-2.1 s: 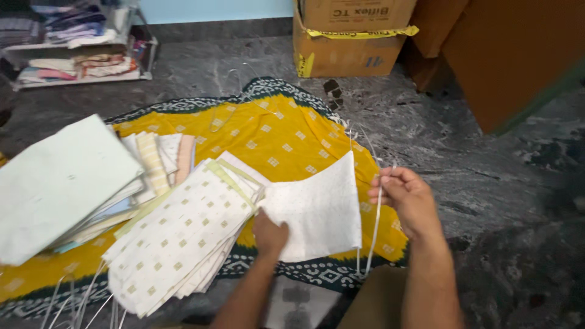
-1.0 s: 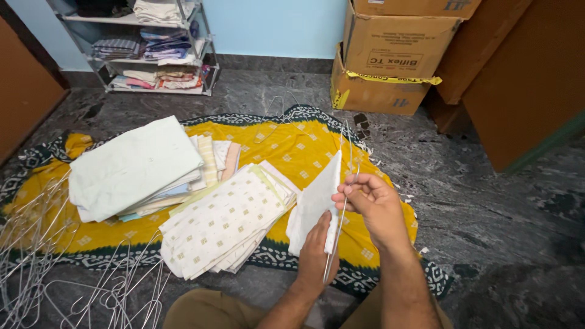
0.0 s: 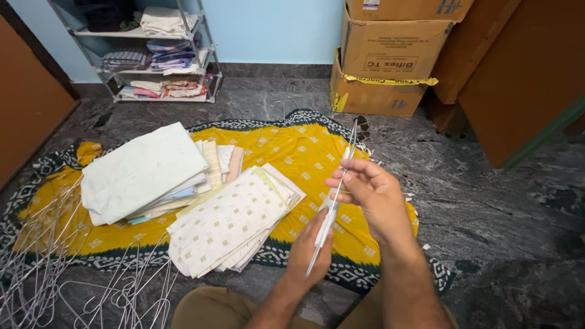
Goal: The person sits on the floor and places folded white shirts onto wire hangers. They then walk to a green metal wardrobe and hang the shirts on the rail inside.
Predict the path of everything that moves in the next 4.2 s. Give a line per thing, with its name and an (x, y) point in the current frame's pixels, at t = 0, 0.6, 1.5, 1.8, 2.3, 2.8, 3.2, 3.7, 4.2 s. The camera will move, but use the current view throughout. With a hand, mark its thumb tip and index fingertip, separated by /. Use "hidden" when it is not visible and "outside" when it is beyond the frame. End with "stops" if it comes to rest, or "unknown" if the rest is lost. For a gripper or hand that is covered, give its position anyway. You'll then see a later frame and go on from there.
folded white dotted shirt: (332, 206) (326, 222) (322, 213) (318, 231) (322, 249) (347, 187) (342, 169) (345, 181) (345, 179)
silver wire hanger: (337, 190) (331, 186) (329, 168) (330, 173) (344, 168) (371, 88) (369, 68) (370, 69) (376, 65)
left hand: (330, 231)/(327, 209) (323, 260)/(310, 223) (307, 208)/(306, 215) (277, 203)/(277, 211) (275, 180)/(276, 182) (261, 145)/(254, 140) (306, 163)/(307, 155) (287, 141)/(294, 138) (283, 138)/(276, 137)
right hand: (347, 175)/(342, 163) (355, 165)/(343, 148) (388, 169)/(381, 154) (413, 166)/(425, 147) (380, 171)/(373, 169) (410, 84)/(404, 88) (402, 63)/(396, 65) (410, 65)/(403, 71) (416, 63)/(407, 68)

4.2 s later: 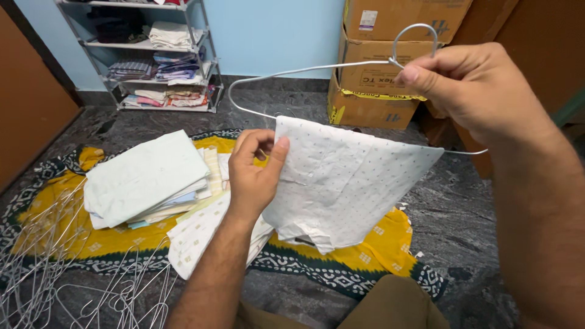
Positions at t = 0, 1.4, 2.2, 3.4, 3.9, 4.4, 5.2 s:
folded white dotted shirt: (342, 183) (345, 201) (345, 198) (328, 188) (328, 160) (322, 118) (460, 4)
silver wire hanger: (375, 76) (357, 89) (348, 106) (338, 98) (336, 79) (329, 41) outside
left hand: (284, 142)/(277, 141) (349, 159)/(335, 150) (290, 132)/(287, 113) (149, 232)/(134, 221) unknown
right hand: (412, 76)/(403, 80) (382, 84)/(377, 84) (374, 104)/(374, 105) (420, 124)/(418, 122) (410, 103)/(411, 100) (405, 51)/(402, 50) outside

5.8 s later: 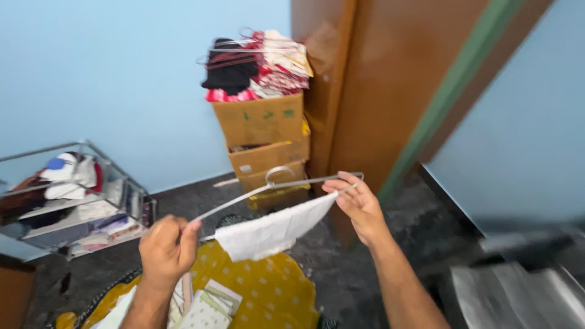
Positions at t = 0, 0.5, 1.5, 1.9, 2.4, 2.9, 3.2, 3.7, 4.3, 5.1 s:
folded white dotted shirt: (270, 230) (345, 265) (452, 301) (513, 280) (515, 226) (529, 175) (535, 169) (522, 142) (554, 74) (507, 36)
silver wire hanger: (271, 190) (363, 212) (479, 260) (528, 221) (543, 179) (554, 131) (548, 118) (535, 99) (549, 50) (530, 13)
left hand: (196, 221)/(187, 232) (290, 205)/(277, 211) (410, 237)/(388, 244) (440, 214)/(431, 232) (470, 192)/(468, 206) (460, 154)/(460, 166) (456, 143)/(457, 154) (474, 119)/(473, 132) (524, 94)/(520, 97) (509, 89)/(490, 62)
right hand: (341, 196)/(340, 175) (421, 258)/(420, 250) (541, 313)/(535, 302) outside outside (571, 123)/(584, 111) (562, 106)/(570, 95) (568, 84)/(580, 71) (523, 93)/(509, 91) (532, 42)/(522, 52)

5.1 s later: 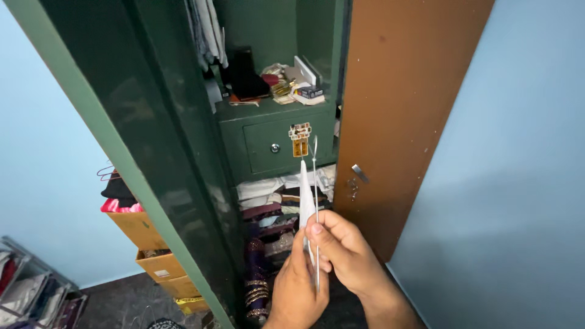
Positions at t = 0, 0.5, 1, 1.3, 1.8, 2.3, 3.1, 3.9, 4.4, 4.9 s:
folded white dotted shirt: (306, 201) (282, 173) (280, 144) (307, 114) (353, 107) (363, 77) (318, 32) outside outside outside
silver wire hanger: (314, 183) (295, 137) (298, 99) (314, 79) (340, 34) outside outside outside outside outside
left hand: (324, 267)/(301, 225) (298, 226)/(290, 188) (321, 186)/(311, 172) (341, 135)/(342, 140) (341, 81)/(348, 91) (337, 25)/(347, 37) outside outside outside outside
right hand: (315, 226)/(309, 236) (301, 174)/(296, 186) (310, 127)/(302, 139) (322, 101)/(317, 113) (337, 49)/(325, 61) (341, 6)/(332, 23) outside outside outside outside

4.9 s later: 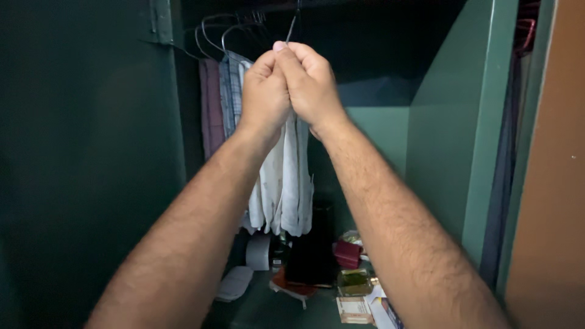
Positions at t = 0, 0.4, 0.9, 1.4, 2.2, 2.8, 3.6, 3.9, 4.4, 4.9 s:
folded white dotted shirt: (296, 174) (269, 168) (266, 150) (266, 145) (283, 148) (282, 138) (281, 146) (284, 148) (180, 227) (180, 227)
silver wire hanger: (292, 26) (292, 27) (288, 26) (288, 32) (288, 38) (274, 33) (261, 31) (259, 30) (261, 15) hidden
left hand: (285, 54)/(301, 63) (287, 53)/(302, 59) (283, 48)/(298, 53) (286, 54)/(300, 59) (286, 58)/(299, 62) (265, 45)/(279, 56) (251, 42)/(252, 50) (248, 50)/(234, 36) (265, 76)/(253, 45) (275, 165)/(262, 146)
right hand: (281, 51)/(270, 54) (283, 48)/(271, 54) (279, 43)/(269, 49) (280, 47)/(269, 55) (279, 51)/(268, 64) (301, 65)/(297, 56) (278, 84)/(282, 68) (278, 91)/(283, 74) (284, 123)/(286, 101) (298, 185)/(302, 160)

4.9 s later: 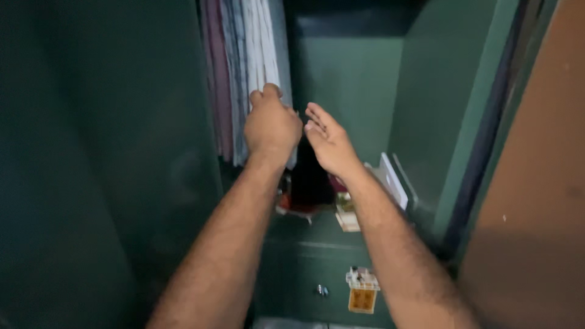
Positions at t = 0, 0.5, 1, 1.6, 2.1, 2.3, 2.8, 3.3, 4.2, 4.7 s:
folded white dotted shirt: (277, 59) (277, 59) (277, 59) (277, 59) (277, 59) (277, 59) (298, 104) (299, 103) (299, 120) (299, 120)
left hand: (289, 109)/(276, 91) (295, 303)/(289, 290) outside outside/(218, 310) (285, 176)/(276, 153) (285, 160)/(278, 143) (297, 154)/(276, 138) (286, 152)/(284, 157) (294, 195)/(285, 182) outside
right hand: (308, 126)/(310, 103) (334, 311)/(332, 288) outside (267, 215)/(274, 209) (291, 151)/(300, 144) (299, 149)/(303, 145) (307, 145)/(311, 143) (303, 149)/(316, 123) (288, 202)/(296, 170) outside

